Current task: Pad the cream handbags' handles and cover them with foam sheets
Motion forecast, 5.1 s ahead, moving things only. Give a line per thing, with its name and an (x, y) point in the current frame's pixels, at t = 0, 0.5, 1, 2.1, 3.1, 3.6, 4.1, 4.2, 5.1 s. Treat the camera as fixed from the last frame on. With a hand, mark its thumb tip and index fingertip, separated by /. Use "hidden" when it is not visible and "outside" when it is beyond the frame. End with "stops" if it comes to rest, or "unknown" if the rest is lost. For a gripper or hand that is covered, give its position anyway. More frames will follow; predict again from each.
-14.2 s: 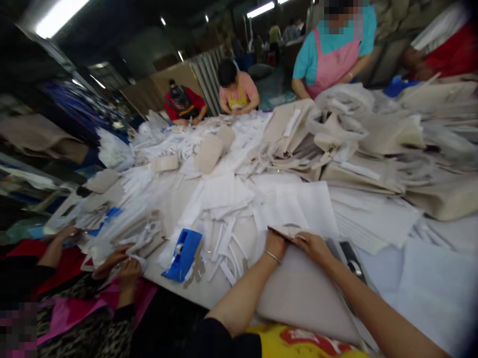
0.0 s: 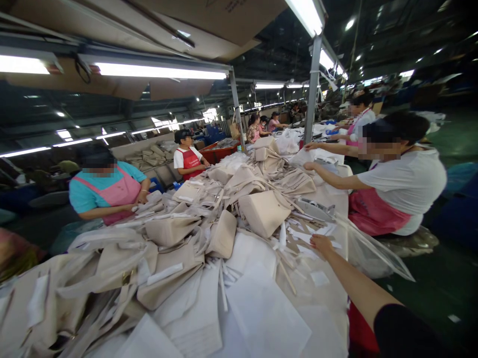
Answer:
thin cream strap with metal fitting: hidden hidden (257, 292) outside outside outside outside outside outside

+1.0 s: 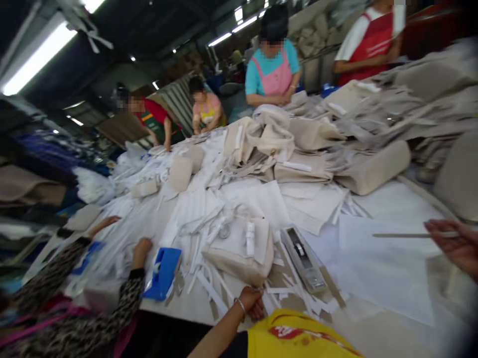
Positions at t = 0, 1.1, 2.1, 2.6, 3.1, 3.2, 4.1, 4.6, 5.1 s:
thin cream strap with metal fitting: (409, 236) (231, 212) (241, 201) (232, 209) (230, 219) (232, 220) (233, 224) stops
left hand: (267, 295)/(264, 312) (223, 211)/(226, 211) (237, 209)/(239, 211) (234, 221)/(235, 220) (229, 226)/(229, 225) (230, 227)/(230, 226) (231, 229)/(231, 229) (228, 228)/(227, 227) (228, 229)/(228, 226)
right hand: (419, 225)/(416, 220) (240, 214)/(238, 211) (244, 200)/(241, 201) (235, 208)/(235, 202) (234, 218)/(238, 220) (234, 218)/(238, 220) (233, 221)/(237, 222) stops

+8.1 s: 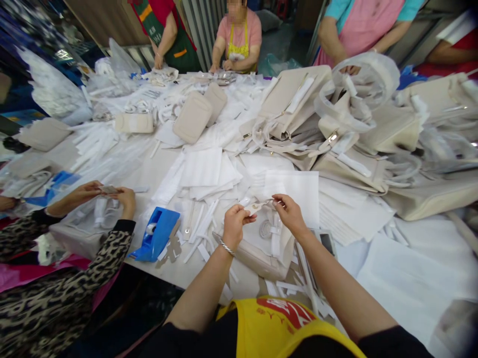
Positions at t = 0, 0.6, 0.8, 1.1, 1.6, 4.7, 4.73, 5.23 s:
thin cream strap with metal fitting: (259, 206) (247, 206) (246, 209) (248, 211) (259, 220) stops
left hand: (251, 213)/(247, 214) (232, 215)/(227, 215) (237, 222)/(232, 221) (241, 225)/(235, 225) (258, 245)/(250, 244) (255, 264)/(255, 266) (254, 264)/(254, 266) (249, 241)/(244, 235)
right hand: (276, 204)/(275, 198) (267, 205)/(266, 201) (261, 209)/(257, 196) (259, 204)/(254, 202) (269, 221)/(265, 215) outside outside outside

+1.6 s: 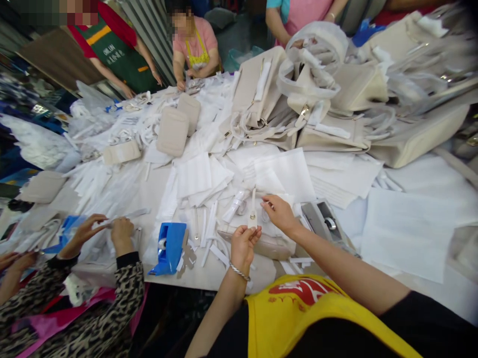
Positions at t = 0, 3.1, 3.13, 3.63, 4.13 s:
thin cream strap with metal fitting: (253, 207) (253, 207) (253, 207) (253, 207) (259, 189)
small thin white wrapping sheet: hidden outside outside outside (393, 244)
left hand: (255, 229)/(249, 230) (260, 247)/(260, 249) (260, 247)/(260, 249) (248, 228)/(243, 224) (258, 198)/(255, 192)
right hand: (261, 205)/(257, 201) outside outside outside (425, 251)/(416, 237)

